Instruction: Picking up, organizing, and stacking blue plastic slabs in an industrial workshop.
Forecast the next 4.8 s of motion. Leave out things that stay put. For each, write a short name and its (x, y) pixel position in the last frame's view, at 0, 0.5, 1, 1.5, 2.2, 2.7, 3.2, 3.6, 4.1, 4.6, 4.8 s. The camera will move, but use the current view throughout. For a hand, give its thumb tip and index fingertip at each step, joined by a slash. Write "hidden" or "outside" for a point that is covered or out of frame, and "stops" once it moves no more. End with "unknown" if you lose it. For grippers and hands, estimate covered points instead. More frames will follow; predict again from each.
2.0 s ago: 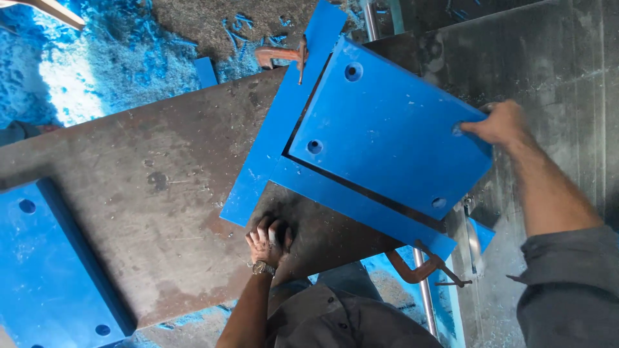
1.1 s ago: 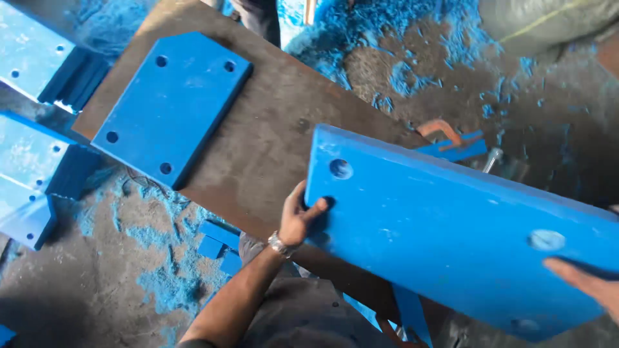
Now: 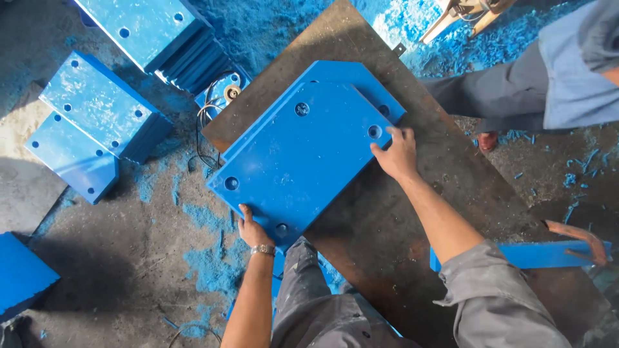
blue plastic slab with cut corner: (300, 159) (316, 133) (298, 157) stops
metal sliding saw table with clamped blue guide: (416, 189) (416, 189) (416, 189) (416, 189) (416, 189) (416, 189) (416, 189) (428, 213) (427, 204) (420, 201) (419, 200)
left hand: (243, 203)/(247, 207) (270, 180)/(256, 188) (277, 203)/(272, 200) (319, 263)/(318, 262) (280, 258)/(280, 258) (339, 268)/(335, 265) (386, 287)/(377, 285) (400, 289)/(400, 285) (394, 295)/(394, 291) (390, 294)/(383, 288) (389, 296)/(380, 289)
right hand: (372, 143)/(386, 126) (374, 206)/(384, 198) (385, 312)/(397, 299) (402, 337)/(423, 316) (397, 344)/(426, 318) (392, 338)/(424, 318) outside outside outside outside outside

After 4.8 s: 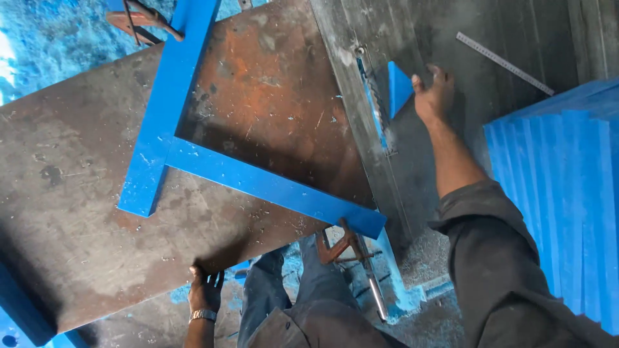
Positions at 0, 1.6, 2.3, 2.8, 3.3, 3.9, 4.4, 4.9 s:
rectangular blue plastic slab with four holes: outside outside outside (590, 264) (458, 208) (310, 128) (316, 115) (315, 122)
small triangular blue plastic offcut: (399, 88) outside outside outside outside outside hidden hidden
metal sliding saw table with clamped blue guide: (106, 184) (101, 201) (116, 196) (116, 196) (116, 196) (116, 196) (94, 186) (111, 182)
left hand: (190, 268)/(201, 259) (167, 277)/(182, 264) (243, 203)/(231, 197) (598, 150)/(544, 134) (353, 151)/(329, 158) (210, 109)/(202, 112) (144, 109)/(126, 98) (150, 62)/(129, 58)
right hand: (412, 82)/(429, 71) (547, 290)/(561, 289) (613, 256)/outside outside (501, 280)/(499, 267) (390, 161)/(398, 155) (386, 151)/(394, 157) (389, 156)/(395, 162)

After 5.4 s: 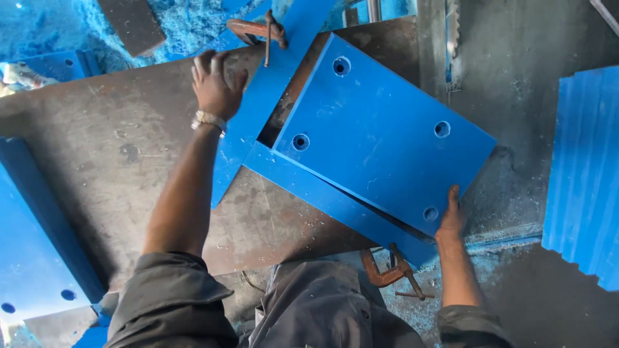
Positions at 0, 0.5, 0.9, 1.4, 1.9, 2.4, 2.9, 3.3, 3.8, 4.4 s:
rectangular blue plastic slab with four holes: (383, 135) (394, 143) (394, 144) (366, 136) (378, 140) (373, 139) (373, 137) (371, 137) (382, 135) (380, 131)
left hand: (247, 75)/(231, 58) (312, 120)/(300, 97) (299, 153)/(284, 146) (267, 127)/(259, 120) (289, 151)/(293, 134) (284, 149)/(286, 136) (281, 131)/(255, 99) (283, 135)/(256, 89) (282, 183)/(290, 134) (266, 184)/(285, 134)
right hand: (454, 190)/(448, 189) (469, 187)/(461, 184) (470, 190)/(463, 188) (438, 191)/(440, 191) (449, 206)/(460, 210) (408, 211)/(433, 202) (408, 211)/(421, 212) (409, 214)/(418, 213) (386, 244)/(404, 215) (378, 245)/(403, 207)

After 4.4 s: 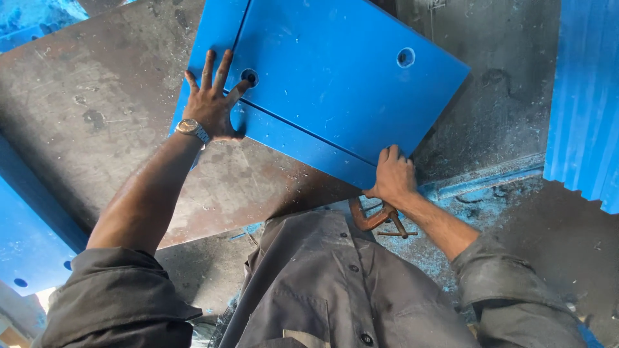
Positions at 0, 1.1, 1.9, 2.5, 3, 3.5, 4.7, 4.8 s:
rectangular blue plastic slab with four holes: (346, 63) (344, 78) (349, 77) outside outside hidden hidden hidden
red electrical plug with cord: hidden hidden hidden hidden (350, 273) (350, 273) (362, 272) (362, 271)
left hand: (238, 142)/(249, 83) (249, 88)/(209, 40) (246, 86)/(204, 40) outside unknown
right hand: (365, 194)/(388, 151) (365, 200)/(386, 158) (372, 191)/(392, 156) (362, 273)/(368, 272) (327, 328)/(330, 325) (353, 287)/(358, 283) (362, 274)/(368, 278) (362, 273)/(367, 278)

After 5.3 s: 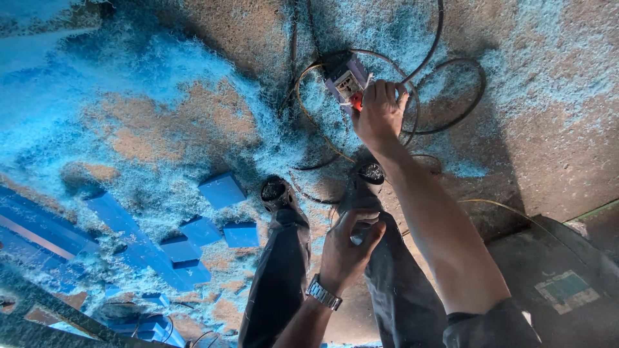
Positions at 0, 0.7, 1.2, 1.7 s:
red electrical plug with cord: (357, 101) (357, 100) (347, 105) (346, 112)
right hand: (353, 109)/(373, 88) (350, 109)/(365, 93) (348, 106)/(355, 94) (348, 104)/(355, 92)

